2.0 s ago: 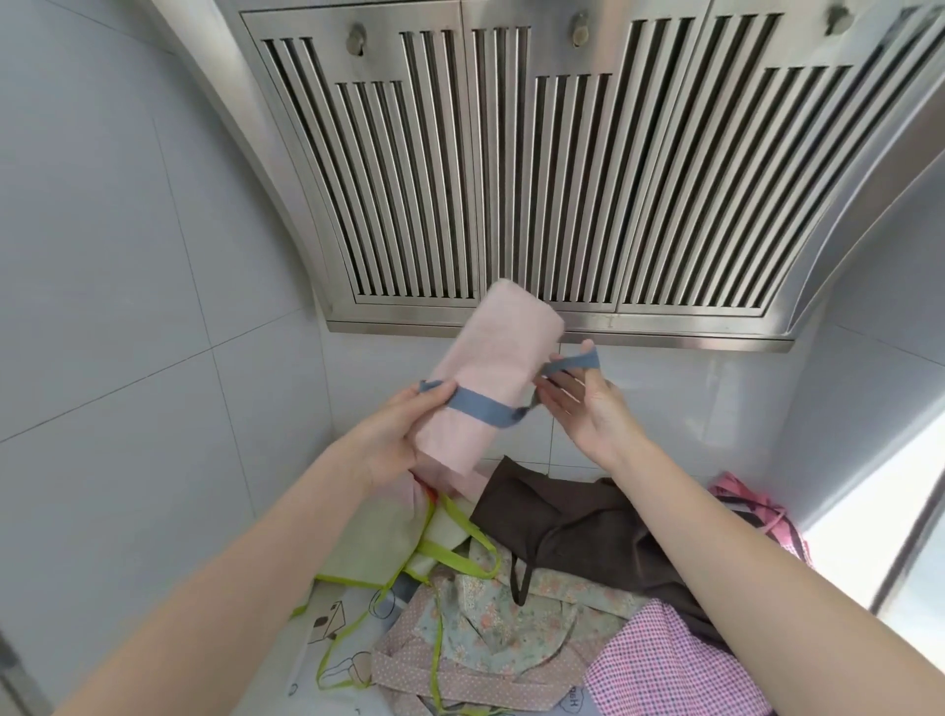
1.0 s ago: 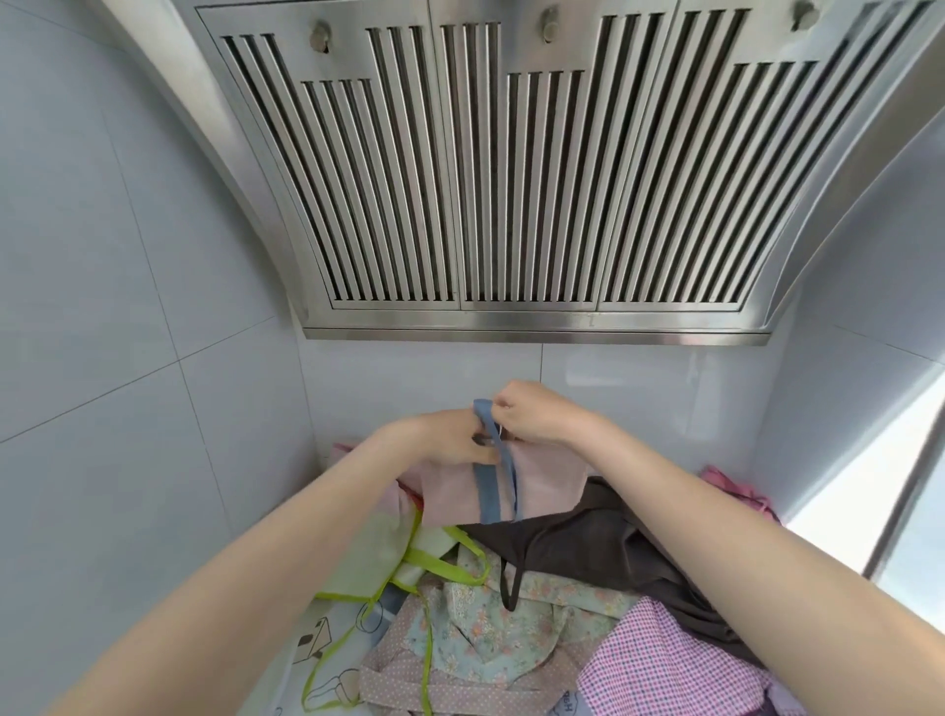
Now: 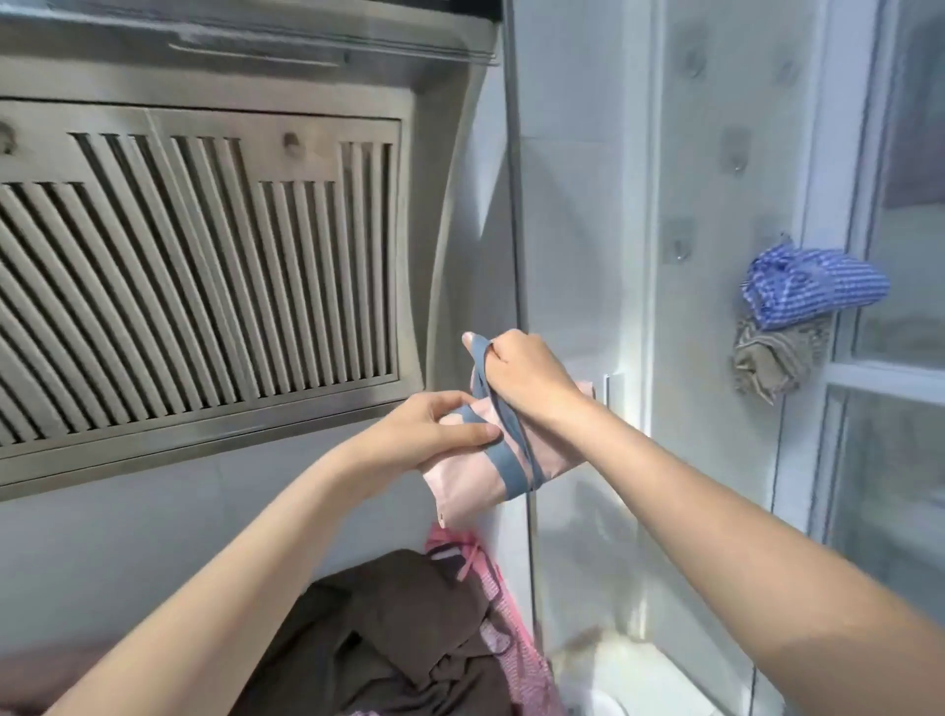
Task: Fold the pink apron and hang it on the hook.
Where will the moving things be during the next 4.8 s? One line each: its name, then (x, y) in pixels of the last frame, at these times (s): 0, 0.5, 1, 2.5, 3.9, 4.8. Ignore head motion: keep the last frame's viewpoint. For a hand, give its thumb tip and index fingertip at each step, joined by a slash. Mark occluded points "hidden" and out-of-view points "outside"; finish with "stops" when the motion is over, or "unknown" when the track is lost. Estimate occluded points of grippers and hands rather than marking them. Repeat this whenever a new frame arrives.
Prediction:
pink apron with blue strap: (505, 459) (782, 269) (686, 295) (651, 344) (670, 345) (680, 343)
left hand: (500, 439)/(498, 424) (739, 241)/(725, 234) (638, 269)/(635, 277) (638, 357)/(621, 329) (663, 375)/(647, 337) (635, 327)/(645, 327)
right hand: (465, 335)/(482, 388) (790, 164)/(771, 198) (682, 234)/(677, 246) (673, 340)/(668, 315) (701, 382)/(693, 305) (670, 369)/(681, 324)

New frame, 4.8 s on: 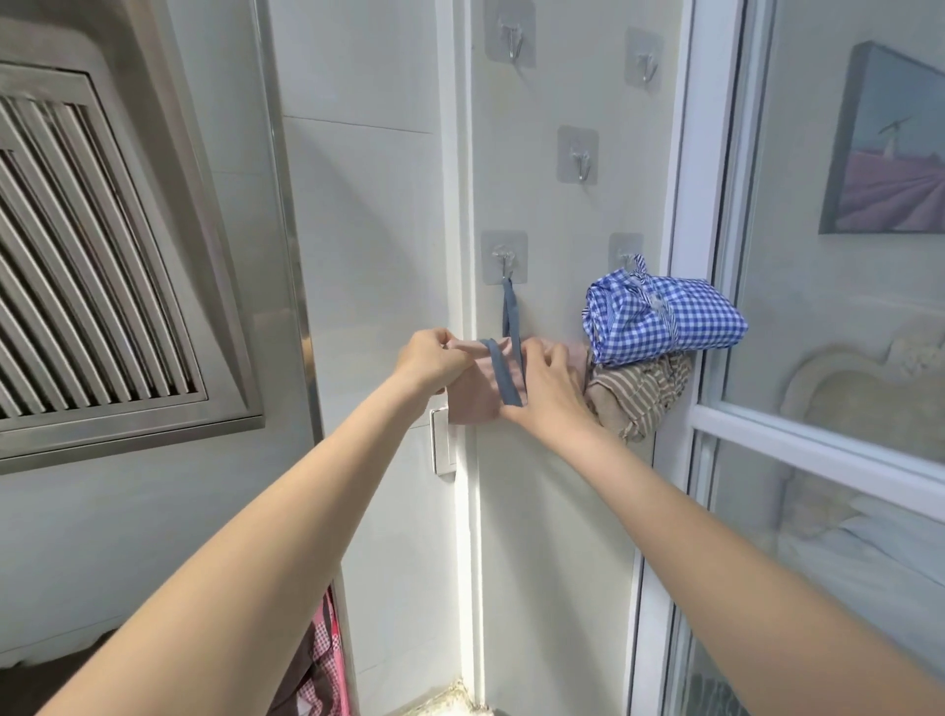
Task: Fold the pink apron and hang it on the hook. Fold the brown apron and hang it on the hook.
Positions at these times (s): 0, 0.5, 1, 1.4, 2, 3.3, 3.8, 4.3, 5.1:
pink apron with blue strap: (509, 378) (506, 378) (500, 373) (491, 369) (517, 384) hidden hidden hidden hidden
brown apron: (283, 685) (283, 685) (283, 685) (283, 685) (283, 685) outside outside hidden hidden
left hand: (458, 357)/(463, 358) (472, 375)/(460, 366) (462, 386)/(437, 362) (455, 382)/(424, 354) (433, 387)/(408, 372) outside outside outside unknown
right hand: (497, 409)/(518, 355) (495, 408)/(528, 362) (490, 403)/(529, 357) (491, 423)/(506, 366) (454, 384)/(442, 354) outside outside outside outside

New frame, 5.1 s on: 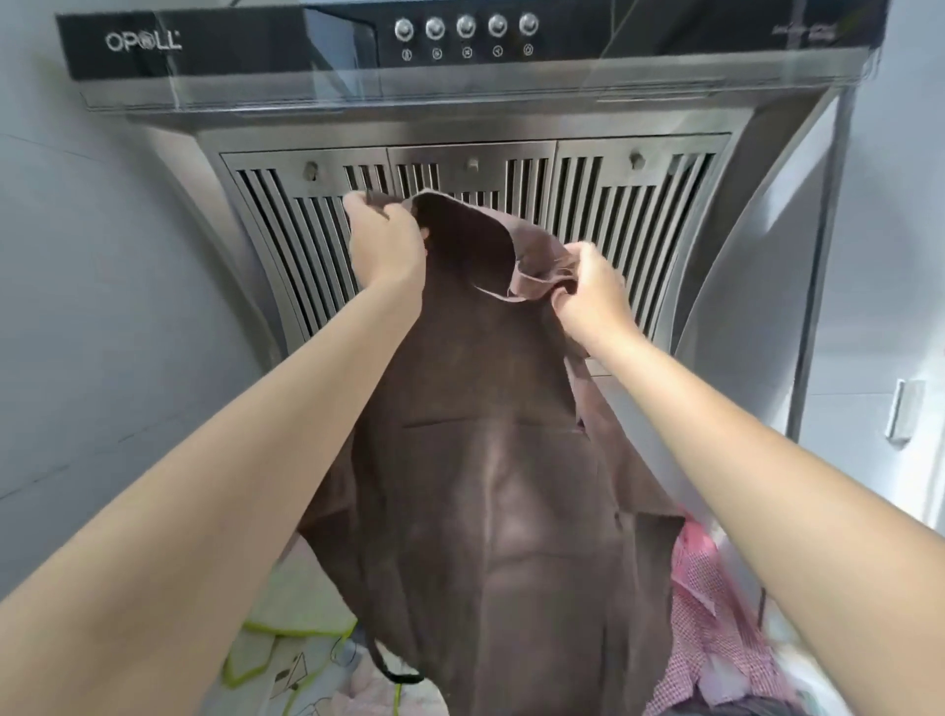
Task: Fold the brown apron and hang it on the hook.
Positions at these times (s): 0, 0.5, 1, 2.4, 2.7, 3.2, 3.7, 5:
brown apron: (495, 465) (591, 365) (489, 567) (464, 649) (466, 666) (489, 682) (471, 671) (469, 691)
left hand: (381, 220)/(381, 202) (561, 165)/(576, 163) (308, 450)/(320, 459) outside outside/(450, 681) (380, 710)/outside (379, 626)/(387, 623) outside
right hand: (558, 288)/(549, 260) (650, 180)/(632, 190) (355, 521)/(354, 537) (536, 639)/(533, 632) (528, 659)/(529, 662) outside (441, 632)/(427, 684) outside

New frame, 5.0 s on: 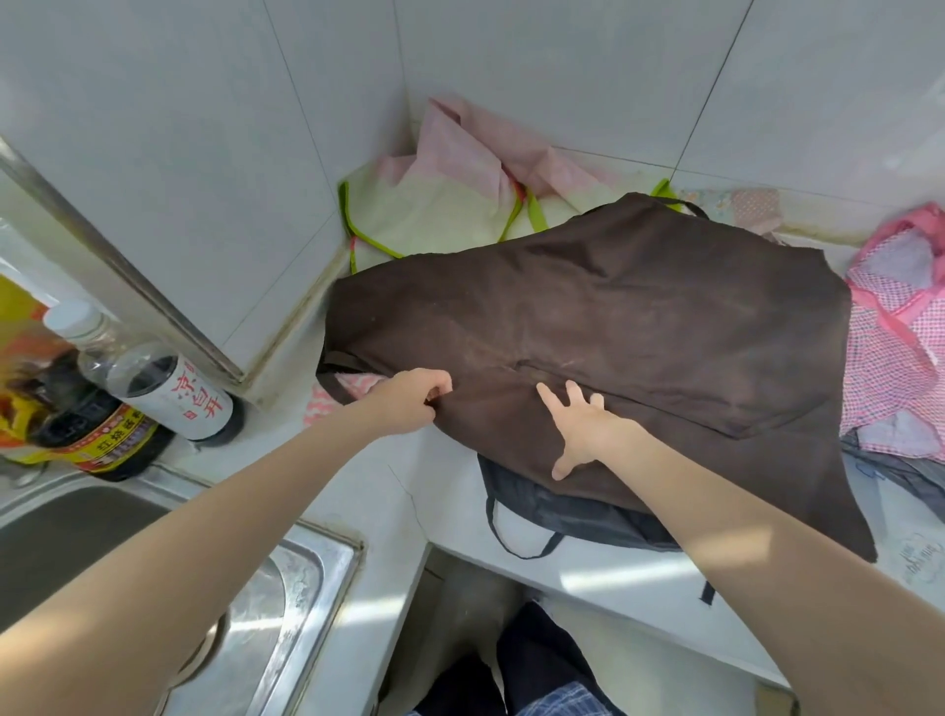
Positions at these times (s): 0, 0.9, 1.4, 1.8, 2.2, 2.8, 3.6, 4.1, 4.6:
brown apron: (591, 362) (597, 357) (605, 364) (597, 358) (612, 348) (610, 381) (589, 387) (622, 382) (619, 386)
left hand: (422, 401)/(436, 401) (513, 386)/(519, 371) (530, 332)/(529, 336) (571, 257)/(578, 237) (633, 231)/(665, 168) (524, 268)/(528, 267) (604, 290)/(603, 289) (588, 280)/(582, 267) (475, 257)/(469, 254)
right hand: (558, 475)/(541, 380) (729, 393)/(730, 381) (732, 335)/(718, 348) (667, 262)/(679, 220) (677, 224)/(688, 220) (788, 291)/(780, 283) (783, 323)/(790, 317) (744, 293)/(740, 287) (598, 280)/(605, 283)

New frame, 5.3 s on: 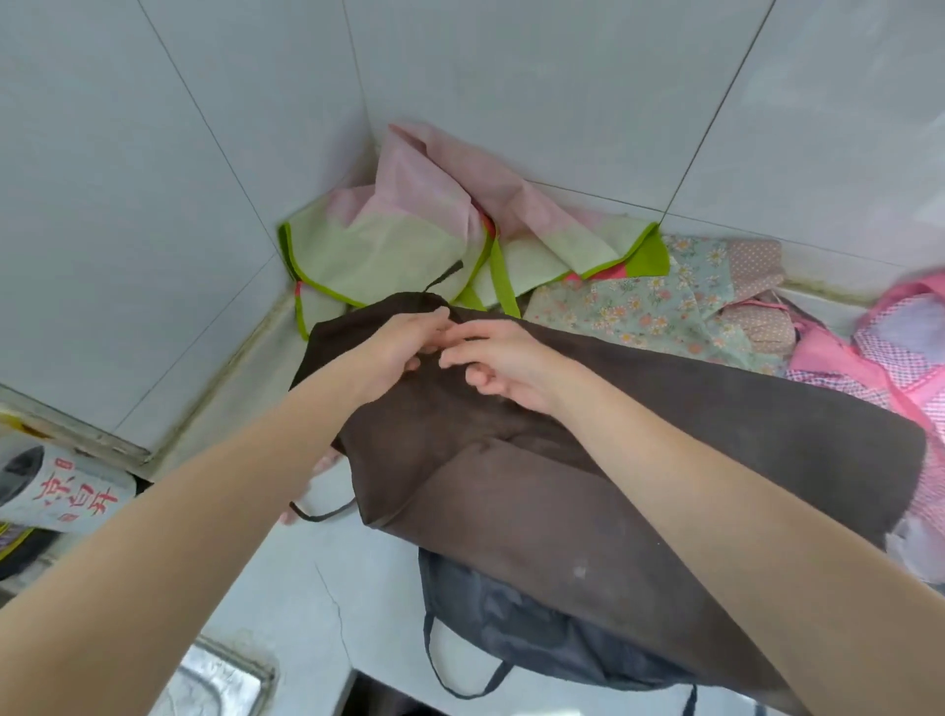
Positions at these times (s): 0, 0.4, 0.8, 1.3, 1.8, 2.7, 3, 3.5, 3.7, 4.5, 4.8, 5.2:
brown apron: (561, 472) (566, 478) (564, 485) (563, 494) (570, 478) (591, 474) (589, 480) (590, 487) (595, 480) (574, 539) (570, 537) (568, 545)
left hand: (447, 313)/(467, 333) (535, 373)/(535, 416) (551, 357)/(535, 380) (535, 405)/(540, 405) (478, 417)/(503, 429) (539, 326)/(536, 318) (536, 321)/(528, 317) (533, 344)/(535, 319) (522, 333)/(519, 320) (453, 546)/(454, 523) (452, 567)/(459, 538) (467, 566)/(473, 559)
right hand: (441, 367)/(433, 347) (556, 340)/(549, 304) (697, 348)/(705, 313) (610, 305)/(631, 329) (746, 417)/(768, 432) (821, 380)/(817, 385) (686, 363)/(674, 358) (711, 396)/(712, 374) (761, 375)/(738, 352) (718, 628)/(695, 597) (712, 656)/(695, 621) (631, 658)/(657, 621)

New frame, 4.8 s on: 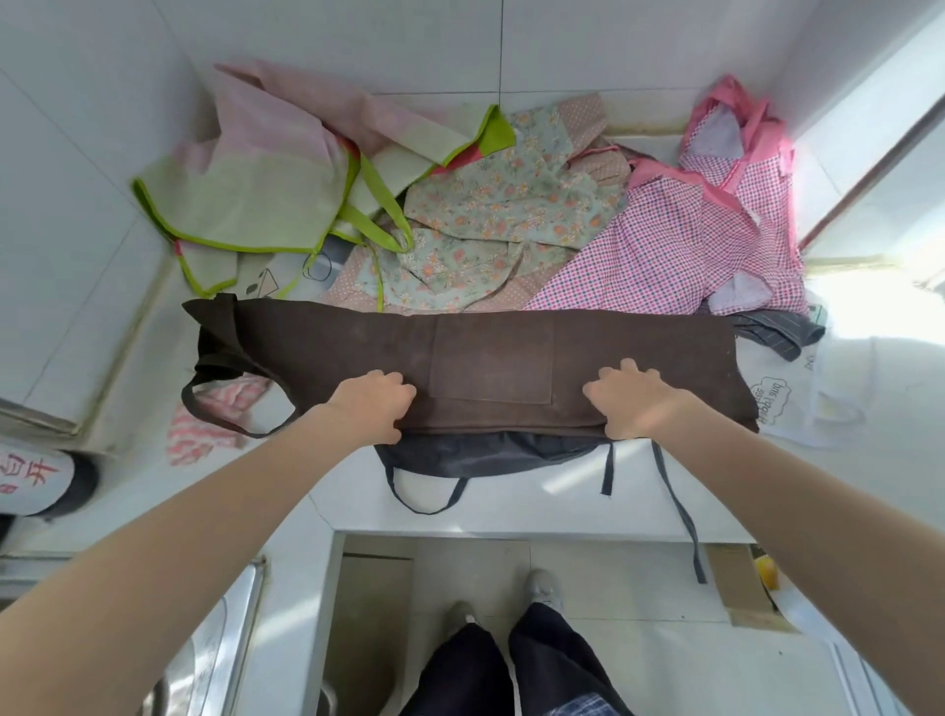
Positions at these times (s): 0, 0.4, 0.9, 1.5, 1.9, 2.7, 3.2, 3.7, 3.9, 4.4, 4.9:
brown apron: (487, 369) (483, 371) (482, 378) (462, 376) (435, 370) (401, 304) (427, 322) (404, 346) (402, 342) (408, 340) (410, 347)
left hand: (398, 427)/(398, 406) (410, 423)/(413, 414) (427, 429)/(423, 419) (202, 360)/(183, 331) (160, 343)/(171, 317) (176, 88)/(178, 25) (353, 315)/(318, 320) (331, 358)/(311, 349) (357, 386)/(332, 377) (405, 452)/(379, 446) (413, 512)/(426, 488)
right hand: (615, 413)/(601, 399) (550, 428)/(564, 396) (476, 411)/(492, 396) (427, 411)/(386, 332) (358, 361)/(369, 324) (329, 208)/(328, 190) (460, 294)/(467, 283) (448, 351)/(462, 317) (466, 365)/(472, 336) (506, 394)/(507, 416) (557, 431)/(487, 421)

